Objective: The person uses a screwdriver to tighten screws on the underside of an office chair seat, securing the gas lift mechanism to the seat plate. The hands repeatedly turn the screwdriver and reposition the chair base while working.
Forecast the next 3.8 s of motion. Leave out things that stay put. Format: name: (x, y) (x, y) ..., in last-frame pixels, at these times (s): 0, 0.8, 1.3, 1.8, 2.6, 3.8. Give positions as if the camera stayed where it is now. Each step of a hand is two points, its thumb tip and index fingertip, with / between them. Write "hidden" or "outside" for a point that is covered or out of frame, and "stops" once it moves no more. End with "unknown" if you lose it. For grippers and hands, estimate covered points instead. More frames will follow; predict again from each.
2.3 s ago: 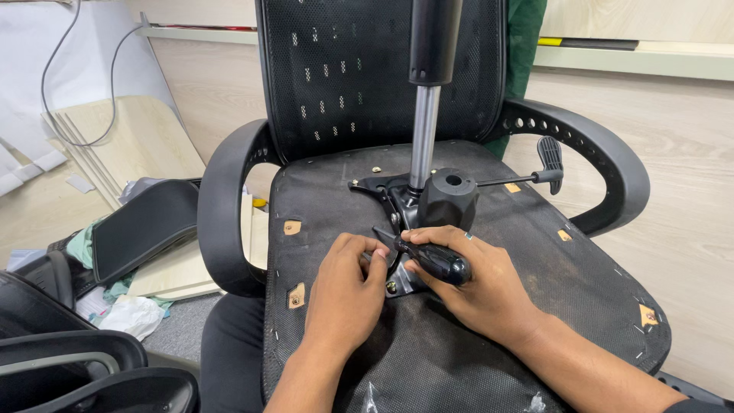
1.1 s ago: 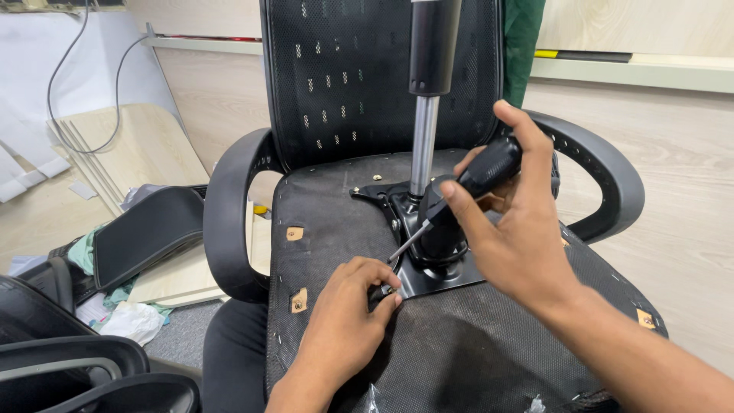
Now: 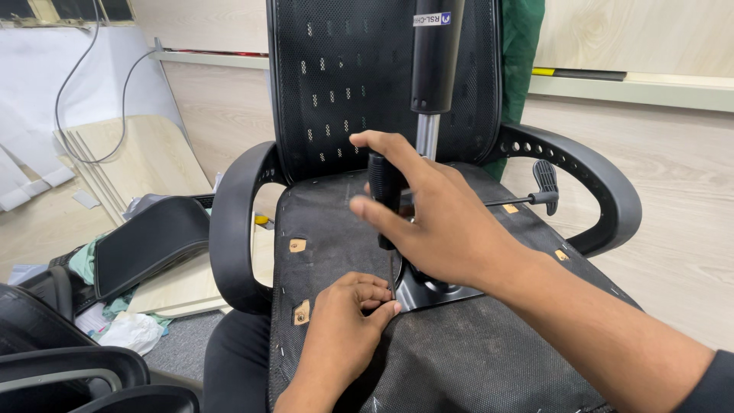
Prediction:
black-handled screwdriver: (387, 212) (352, 225) (362, 221) (376, 216) (384, 216) (372, 226)
left hand: (397, 305)/(391, 293) (400, 307)/(385, 290) (379, 314)/(388, 302) (374, 305)/(390, 295) stops
right hand: (360, 210)/(360, 143) (310, 213)/(303, 170) (326, 181)/(304, 140) (350, 185)/(332, 142) (365, 186)/(343, 150) (346, 212)/(314, 152)

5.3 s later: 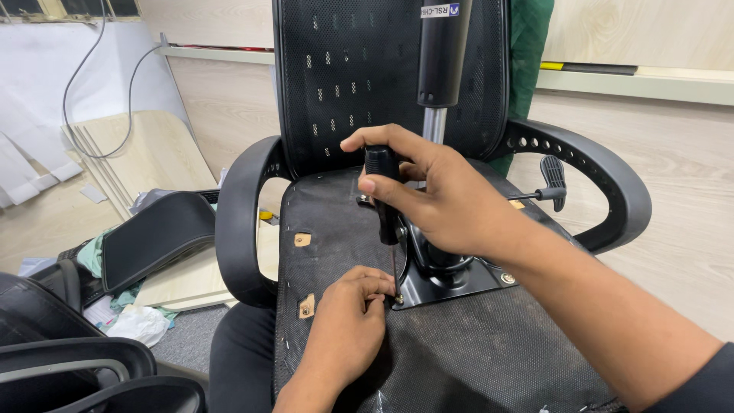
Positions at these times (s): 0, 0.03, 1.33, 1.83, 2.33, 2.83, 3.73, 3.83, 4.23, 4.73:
black-handled screwdriver: (387, 217) (386, 217) (388, 218) (376, 227) (385, 219) (398, 218) (404, 221) (403, 221) (394, 222) (397, 220)
right hand: (359, 190)/(344, 154) (360, 187)/(341, 153) (361, 201)/(348, 148) (335, 216)/(327, 172) (359, 199)/(355, 171) (385, 188)/(364, 147) (388, 195)/(369, 150) (393, 203)/(364, 158) (372, 200)/(363, 169) (377, 190)/(352, 153)

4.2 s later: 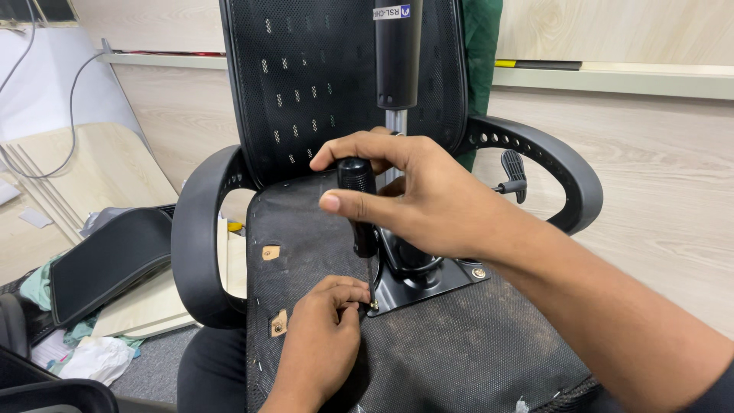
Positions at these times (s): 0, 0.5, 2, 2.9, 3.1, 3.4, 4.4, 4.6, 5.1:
right hand: (338, 206)/(328, 175) (342, 196)/(315, 160) (326, 202)/(304, 170) (336, 192)/(310, 149) (335, 183)/(317, 161) (337, 193)/(311, 164) (326, 205)/(302, 166) (323, 197)/(290, 159) (328, 189)/(299, 160)

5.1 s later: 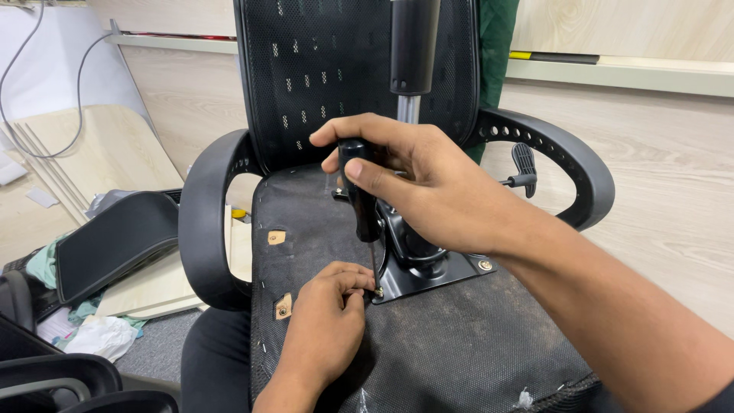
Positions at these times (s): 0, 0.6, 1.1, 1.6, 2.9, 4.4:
right hand: (342, 171)/(314, 141) (347, 172)/(340, 135) (327, 187)/(302, 141) (328, 194)/(305, 142) (340, 177)/(325, 120) (354, 194)/(341, 133)

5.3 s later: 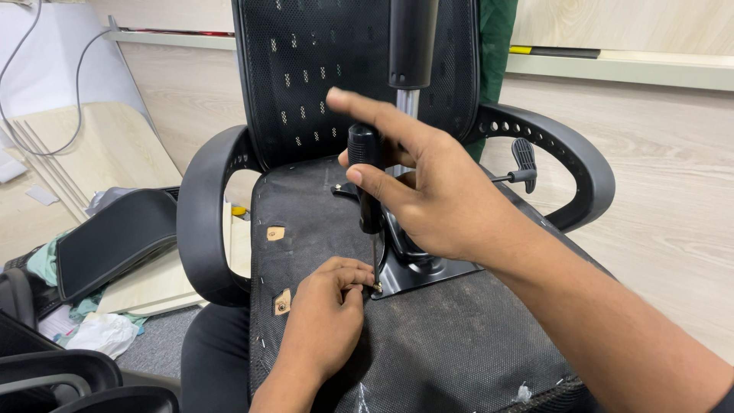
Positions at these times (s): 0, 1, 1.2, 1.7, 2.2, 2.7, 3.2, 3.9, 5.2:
right hand: (349, 177)/(332, 105) (337, 169)/(314, 137) (342, 159)/(332, 147) (336, 165)/(317, 151) (355, 144)/(332, 122) (350, 163)/(326, 112) (341, 173)/(313, 129) (341, 173)/(335, 136) (338, 166)/(331, 131)

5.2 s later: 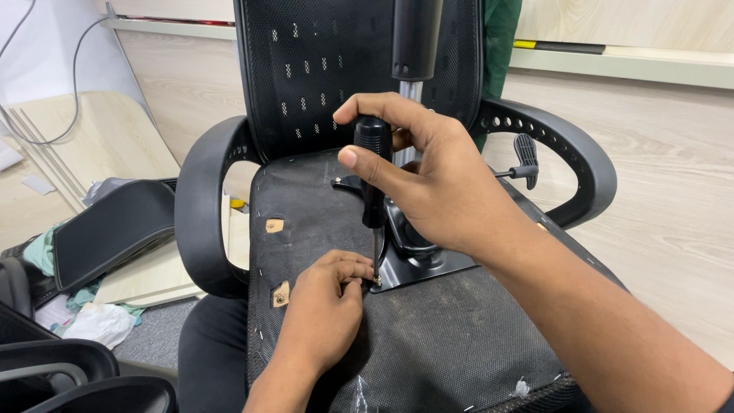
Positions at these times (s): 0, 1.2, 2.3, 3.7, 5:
right hand: (340, 158)/(334, 122) (342, 154)/(333, 137) (373, 147)/(357, 116) (335, 185)/(330, 143) (366, 164)/(351, 116)

